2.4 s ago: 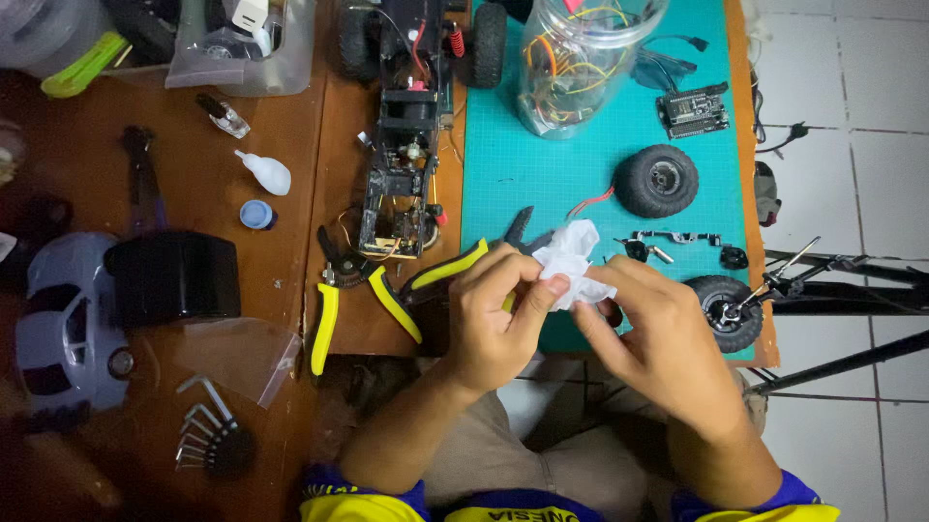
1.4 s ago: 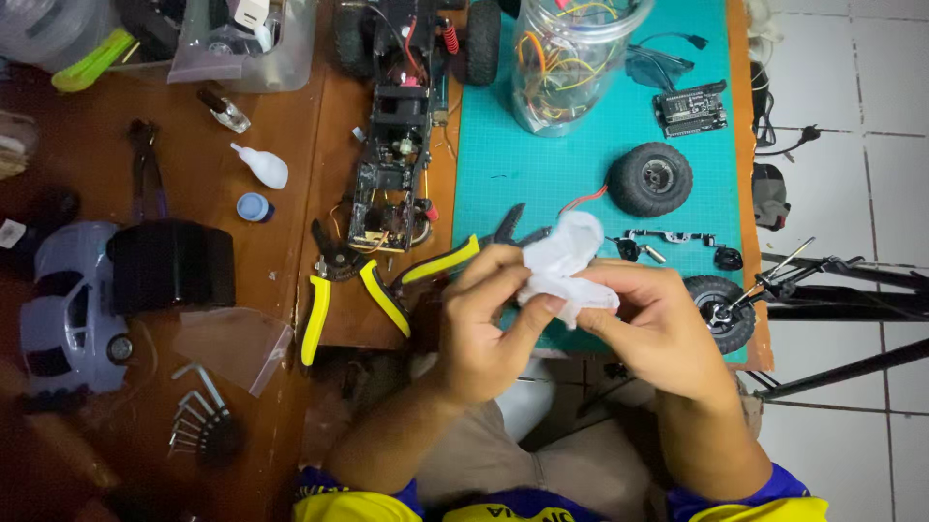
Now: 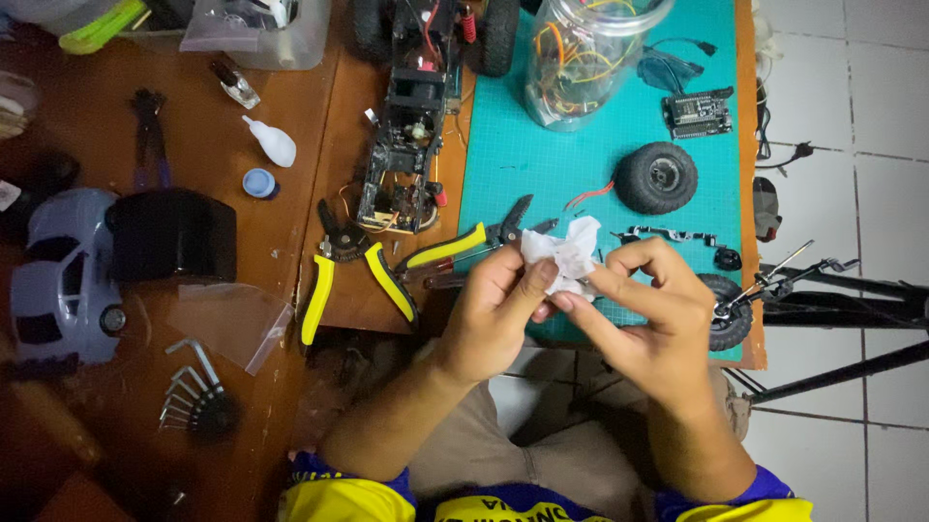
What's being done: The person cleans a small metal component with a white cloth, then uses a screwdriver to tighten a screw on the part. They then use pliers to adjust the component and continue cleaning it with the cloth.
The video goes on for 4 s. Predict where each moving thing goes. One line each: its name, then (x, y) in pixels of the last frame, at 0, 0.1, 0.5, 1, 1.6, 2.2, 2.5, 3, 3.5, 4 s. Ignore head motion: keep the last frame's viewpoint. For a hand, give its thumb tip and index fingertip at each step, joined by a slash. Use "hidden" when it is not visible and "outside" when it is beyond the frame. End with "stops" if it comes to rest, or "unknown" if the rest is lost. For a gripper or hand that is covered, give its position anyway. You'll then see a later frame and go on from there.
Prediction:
crumpled white cloth: (563, 257) (569, 260) (539, 259) (591, 293) (604, 283) (516, 226) (595, 280) (515, 242) (553, 251) (580, 253)
small metal component: hidden (571, 290) (609, 285) hidden hidden (601, 282) (600, 284) (597, 286) (624, 291) hidden
left hand: (548, 267)/(567, 273) (556, 275)/(571, 272) (519, 261)/(528, 251) (575, 309)/(573, 291) (578, 296)/(582, 279) (507, 269)/(517, 233) (578, 292)/(580, 280) (514, 281)/(526, 247) (528, 267)/(530, 249) (569, 295)/(581, 267)
right hand: (567, 296)/(586, 265) (580, 292)/(593, 268) (620, 287)/(613, 273) (602, 323)/(595, 297) (612, 311)/(601, 288) (631, 280)/(617, 307) (619, 295)/(600, 288) (614, 292)/(602, 282) (643, 298)/(628, 284) (597, 296)/(600, 271)

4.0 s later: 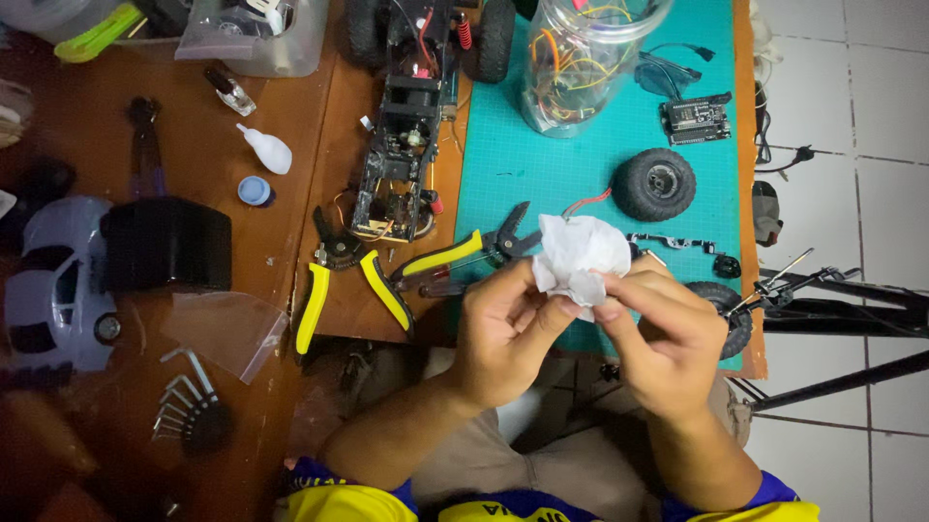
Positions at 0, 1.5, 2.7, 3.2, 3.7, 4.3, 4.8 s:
crumpled white cloth: (579, 260) (563, 259) (555, 271) (567, 269) (566, 193) stops
small metal component: hidden hidden hidden (681, 275) (724, 297) (713, 322) (663, 324)
left hand: (568, 301)/(580, 274) (559, 293)/(570, 268) (561, 299)/(559, 273) (541, 283)/(545, 259) (548, 263)/(545, 224) (558, 303)/(539, 289) (518, 279)/(502, 267)
right hand: (597, 303)/(600, 278) (595, 300)/(592, 287) (605, 302)/(601, 293) (701, 285)/(693, 270) (738, 309)/(730, 293) (734, 319)/(712, 304) (683, 322)/(656, 311)

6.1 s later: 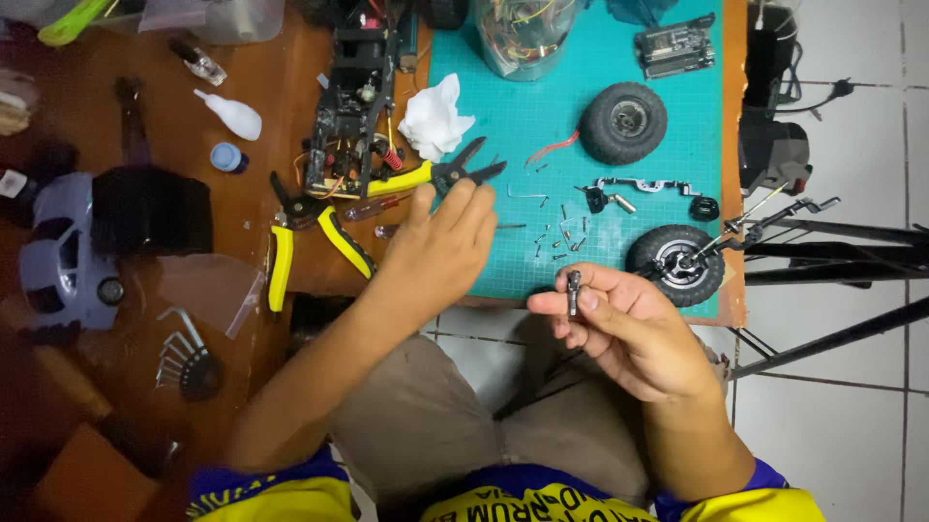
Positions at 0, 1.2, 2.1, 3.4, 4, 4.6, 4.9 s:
small metal component: (573, 293) (564, 318) (599, 288) (599, 304) (600, 307) (615, 284) (586, 286)
long blue-handled screwdriver: (501, 226) (507, 301) (509, 313) (526, 296) (531, 294) (534, 278) (531, 266)
left hand: (480, 237)/(477, 217) (533, 312)/(534, 292) (490, 333)/(490, 316) (513, 295)/(510, 297) (528, 295)/(522, 295) (520, 279)/(520, 275) (542, 286)/(541, 269)
right hand: (589, 292)/(563, 289) (578, 327)/(563, 309) (604, 293)/(597, 279) (590, 311)/(605, 284) (590, 310)/(600, 287) (608, 282)/(627, 268) (580, 285)/(594, 268)

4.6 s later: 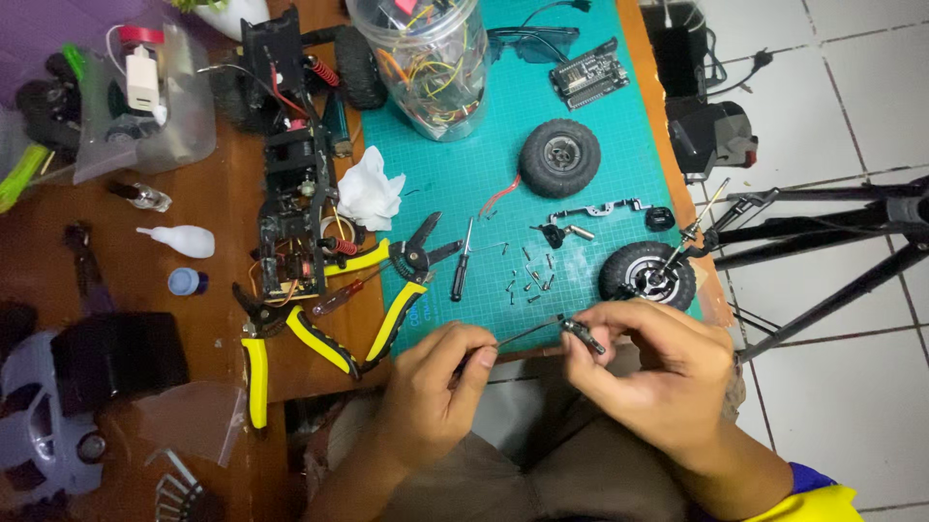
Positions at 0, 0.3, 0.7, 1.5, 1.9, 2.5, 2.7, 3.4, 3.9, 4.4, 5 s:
small metal component: (581, 335) (552, 344) (536, 357) (576, 346) (580, 344) (587, 334) (593, 330) (582, 336) (584, 341) (597, 336) (591, 335)
long blue-handled screwdriver: (499, 345) (491, 337) (499, 323) (480, 354) (499, 406) (515, 394) (464, 372) (508, 400) (472, 374) (502, 384) (492, 402)
left hand: (486, 351)/(485, 345) (507, 357)/(502, 338) (510, 344)/(518, 345) (448, 400)/(468, 378) (474, 445)/(470, 430) (484, 440)/(490, 402) (443, 415)/(442, 387) (493, 437)/(490, 411) (451, 414)/(453, 381) (488, 409)/(486, 405) (481, 437)/(475, 420)
right hand: (574, 333)/(588, 316) (546, 344)/(555, 324) (531, 360)/(537, 339) (576, 355)/(649, 316) (586, 354)/(670, 335) (584, 345)/(664, 327) (593, 336)/(671, 322) (578, 349)/(658, 325) (586, 353)/(647, 313) (597, 342)/(657, 305) (593, 346)/(654, 314)

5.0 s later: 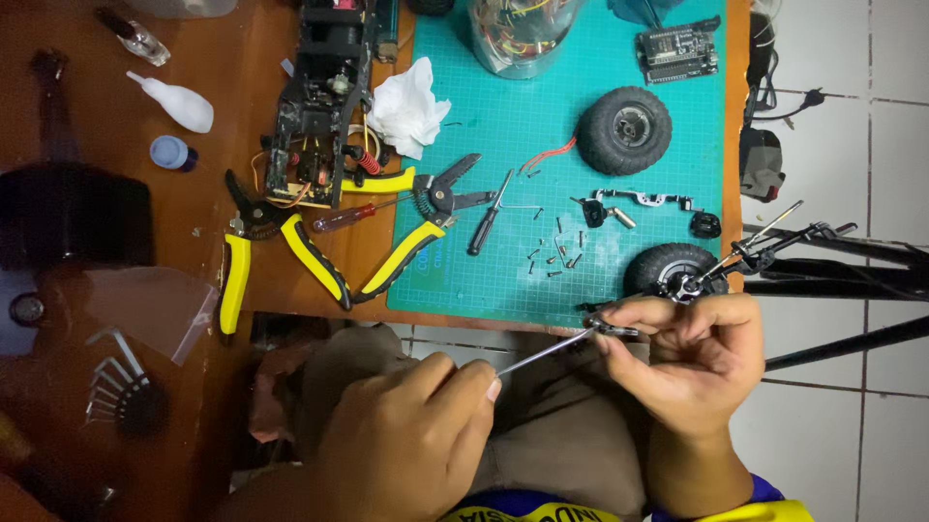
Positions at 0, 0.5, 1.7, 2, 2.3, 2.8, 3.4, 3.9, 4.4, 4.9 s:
crumpled white cloth: (406, 109) (406, 109) (406, 109) (406, 109) (406, 109) (406, 109) (406, 109) (406, 109) (408, 91) (596, 143)
small metal component: (613, 329) (612, 333) (602, 329) (595, 319) (591, 312) (599, 309) (597, 306) (591, 299) (589, 316) (583, 311)
long blue-handled screwdriver: (507, 371) (506, 355) (529, 355) (508, 366) (513, 361) (505, 347) (461, 299) (478, 285) (405, 275) (405, 275)
left hand: (487, 404)/(483, 385) (493, 367)/(494, 364) (503, 379)/(506, 352) (479, 395)/(488, 362) (483, 383)/(492, 350) (482, 378)/(489, 347) (452, 334)/(450, 307) (465, 303)/(461, 292) (437, 141)/(423, 128) (532, 214)/(551, 178)
right hand: (611, 340)/(687, 325) (606, 345)/(690, 327) (606, 342)/(685, 330) (609, 335)/(692, 326) (605, 331)/(684, 330) (618, 319)/(699, 305) (612, 315)/(689, 304) (610, 304)/(673, 255) (610, 314)/(633, 214) (606, 315)/(633, 211)

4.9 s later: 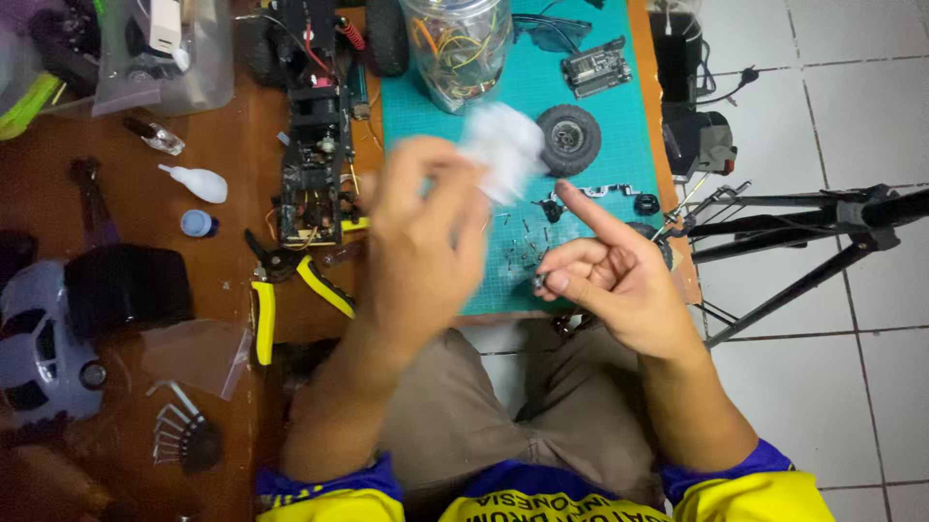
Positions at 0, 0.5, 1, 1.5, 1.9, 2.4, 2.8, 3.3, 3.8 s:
crumpled white cloth: (501, 149) (428, 217) (376, 261) (394, 285) (384, 275) (385, 332) (384, 346) stops
small metal component: (541, 281) (544, 271) (484, 269) (485, 273) (486, 276) (475, 302) (474, 318) (476, 326) (481, 329)
left hand: (474, 210)/(479, 181) (436, 237)/(431, 232) (403, 283)/(403, 259) (412, 284)/(401, 271) (394, 284)/(390, 263) (447, 311)/(434, 291) (456, 326)/(433, 305) (456, 330)/(439, 310) (459, 335)/(444, 311)
right hand: (558, 279)/(564, 195) (561, 259)/(539, 220) (500, 266)/(489, 250) (481, 281)/(478, 266) (501, 276)/(493, 257) (512, 293)/(503, 283) (507, 310)/(501, 303) (507, 316)/(504, 309) (511, 318)/(508, 312)

